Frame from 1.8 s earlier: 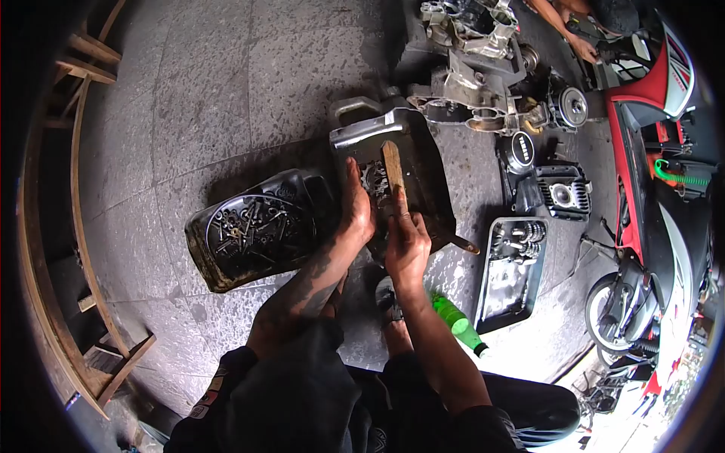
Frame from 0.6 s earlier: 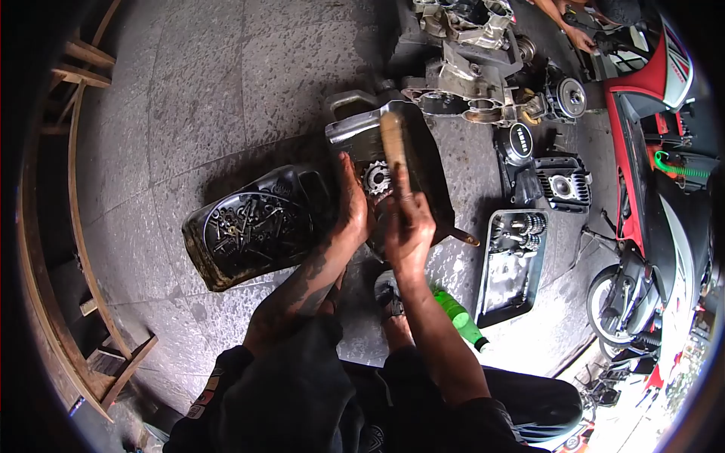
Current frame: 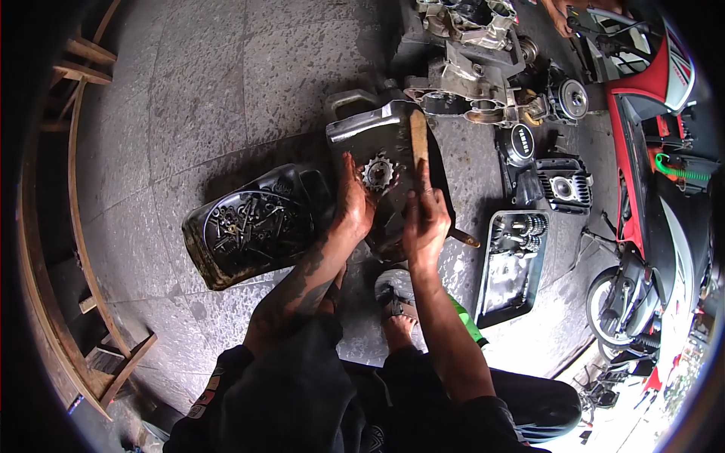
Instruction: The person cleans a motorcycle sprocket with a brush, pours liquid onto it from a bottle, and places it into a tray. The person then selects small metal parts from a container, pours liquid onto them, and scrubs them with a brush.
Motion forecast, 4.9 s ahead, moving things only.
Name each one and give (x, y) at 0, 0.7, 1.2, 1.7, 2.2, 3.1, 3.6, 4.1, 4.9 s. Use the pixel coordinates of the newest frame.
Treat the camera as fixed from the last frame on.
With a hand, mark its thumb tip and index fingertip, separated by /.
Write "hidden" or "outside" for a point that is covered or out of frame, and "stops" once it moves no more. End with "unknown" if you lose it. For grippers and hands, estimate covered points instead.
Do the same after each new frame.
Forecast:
wooden wire brush: (420, 147) (403, 151) (426, 171) (408, 192) (408, 192) (408, 192) (408, 192) (408, 192) hidden
paintbrush with brown handle: (457, 234) (457, 234) (452, 220) (446, 206) (444, 191) (417, 188) (417, 172) (410, 215) (406, 166)
left hand: (339, 155)/(373, 150) (350, 150)/(361, 150) (368, 156)/(378, 160) (365, 149)/(394, 147) (347, 144)/(374, 146) (352, 145)/(386, 149) (354, 154)/(384, 155) (350, 145)/(373, 148) (337, 149)/(362, 144)
right hand: (415, 197)/(425, 164) (419, 188)/(420, 153) (455, 209)/(458, 181) (442, 212)/(442, 198) (424, 188)/(426, 179) (399, 192)/(399, 184) (408, 173)/(408, 167) (401, 213)/(402, 205) (405, 165)/(407, 162)

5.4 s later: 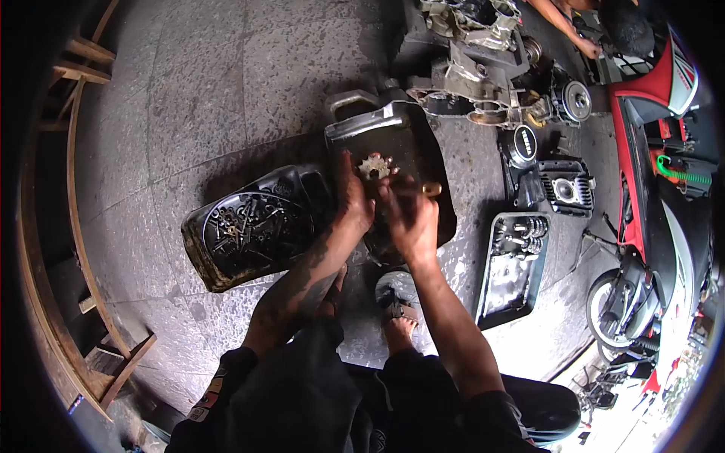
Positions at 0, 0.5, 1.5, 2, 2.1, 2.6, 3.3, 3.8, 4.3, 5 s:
paintbrush with brown handle: (410, 189) (418, 174) (430, 179) (431, 188) (413, 179) (423, 164) (407, 169) (407, 193) (429, 176) (420, 202)
left hand: (348, 152)/(374, 151) (342, 151)/(372, 149) (367, 155)/(381, 157) (346, 146)/(378, 139) (353, 142)/(383, 138) (351, 148)/(382, 147) (346, 151)/(382, 148) (345, 152)/(383, 147) (356, 155)/(391, 153) (341, 147)/(374, 146)
right hand: (386, 192)/(391, 183) (413, 173)/(414, 169) (421, 180)/(425, 179) (416, 187)/(416, 186) (402, 177)/(403, 172) (418, 159)/(417, 158) (392, 172)/(396, 167) (394, 192)/(400, 181) (425, 173)/(425, 171) (413, 201)/(414, 198)

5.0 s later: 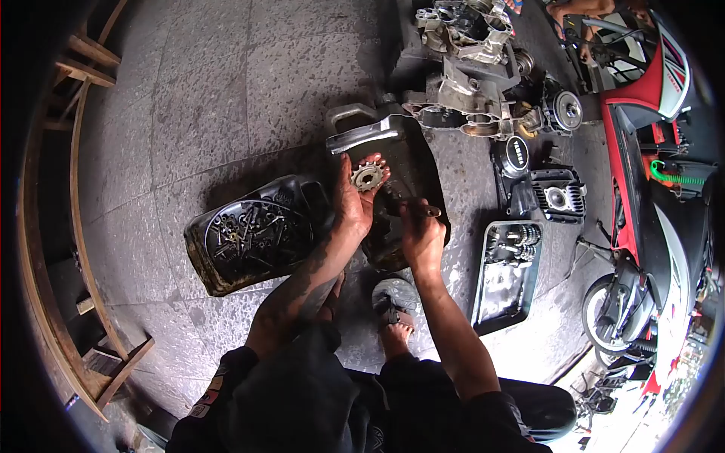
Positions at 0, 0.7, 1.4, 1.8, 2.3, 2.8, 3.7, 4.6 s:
small metal sprocket: (367, 177) (369, 170) (370, 176) (370, 176) (374, 181) (378, 185) (379, 189) (371, 183)
paintbrush with brown handle: (415, 211) (426, 175) (433, 187) (427, 194) (434, 198) (411, 192) (418, 187) (404, 202)
left hand: (340, 158)/(371, 157) (349, 154)/(369, 152) (355, 156)/(375, 150) (359, 159)/(380, 154) (346, 166)/(378, 162) (343, 163)/(384, 160) (357, 164)/(390, 164) (346, 161)/(377, 159)
right hand: (408, 209)/(409, 207) (415, 172)/(416, 169) (420, 183)/(419, 179) (420, 194)/(417, 185) (423, 192)/(422, 191) (397, 191)/(398, 185) (402, 190)/(406, 185) (393, 200)/(397, 195)

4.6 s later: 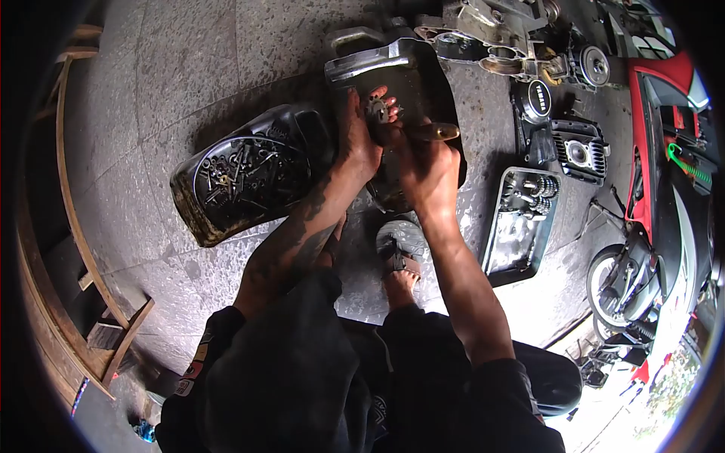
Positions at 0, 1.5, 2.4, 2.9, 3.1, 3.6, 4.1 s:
small metal sprocket: (377, 112) (374, 111) (376, 97) (380, 96) (386, 105) (373, 103) (389, 107)
paintbrush with brown handle: (417, 133) (435, 138) (440, 138) (427, 122) (448, 107) (399, 189) (400, 200)
left hand: (347, 88)/(385, 86) (328, 78)/(385, 74) (324, 70)/(383, 65) (347, 75)/(392, 74) (348, 77)/(396, 77) (373, 89)/(379, 79) (363, 69)/(407, 81)
right hand: (403, 129)/(408, 123) (413, 129)/(407, 115) (423, 131)/(422, 128) (403, 125)/(405, 119) (439, 103)/(437, 98) (413, 190)/(403, 169) (558, 293)/(551, 277)

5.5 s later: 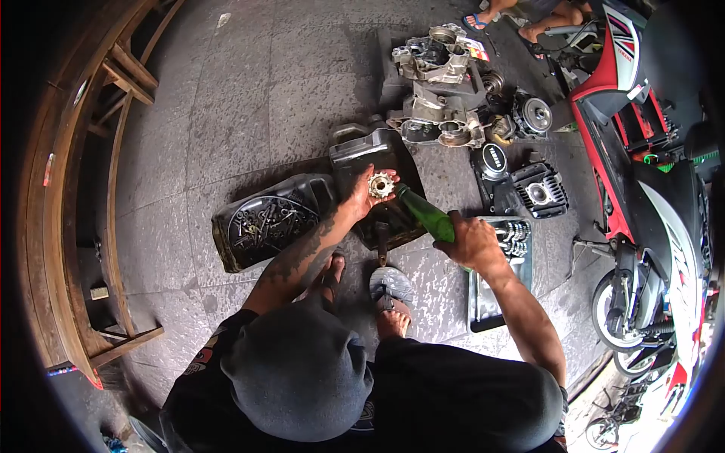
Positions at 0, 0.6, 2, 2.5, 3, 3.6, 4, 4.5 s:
left hand: (371, 162)/(394, 170) (374, 167)/(395, 173) (372, 167)/(390, 174) (381, 176)/(384, 171) (371, 163)/(377, 168) (366, 161)/(392, 165) (366, 158)/(383, 164) (380, 168)/(393, 168)

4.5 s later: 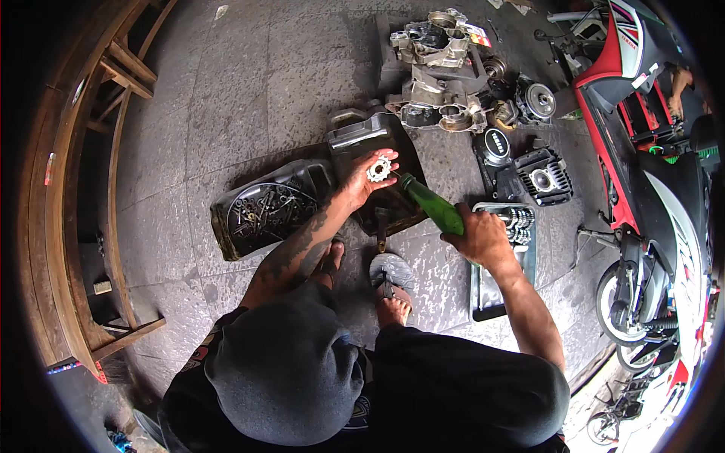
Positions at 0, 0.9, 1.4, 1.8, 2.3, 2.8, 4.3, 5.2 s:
small metal sprocket: (378, 169) (380, 170) (385, 166) (385, 148) (396, 167) (387, 173) (354, 141) (525, 263)
green plastic bottle: (435, 206) (436, 209) (429, 212) (421, 224) (426, 212) (416, 225) (401, 249) (401, 249)
left hand: (378, 152)/(392, 152) (385, 169)/(387, 160) (388, 163)/(388, 160) (379, 148)/(388, 147) (398, 171)/(389, 165) (394, 178)/(384, 176) (358, 124)/(352, 123) (528, 269)/(521, 254)
right hand: (449, 237)/(461, 214) (445, 240)/(458, 214) (442, 245)/(454, 219) (435, 255)/(446, 228) (437, 246)/(453, 224) (428, 258)/(451, 234) (474, 345)/(498, 348) (499, 355)/(509, 361)

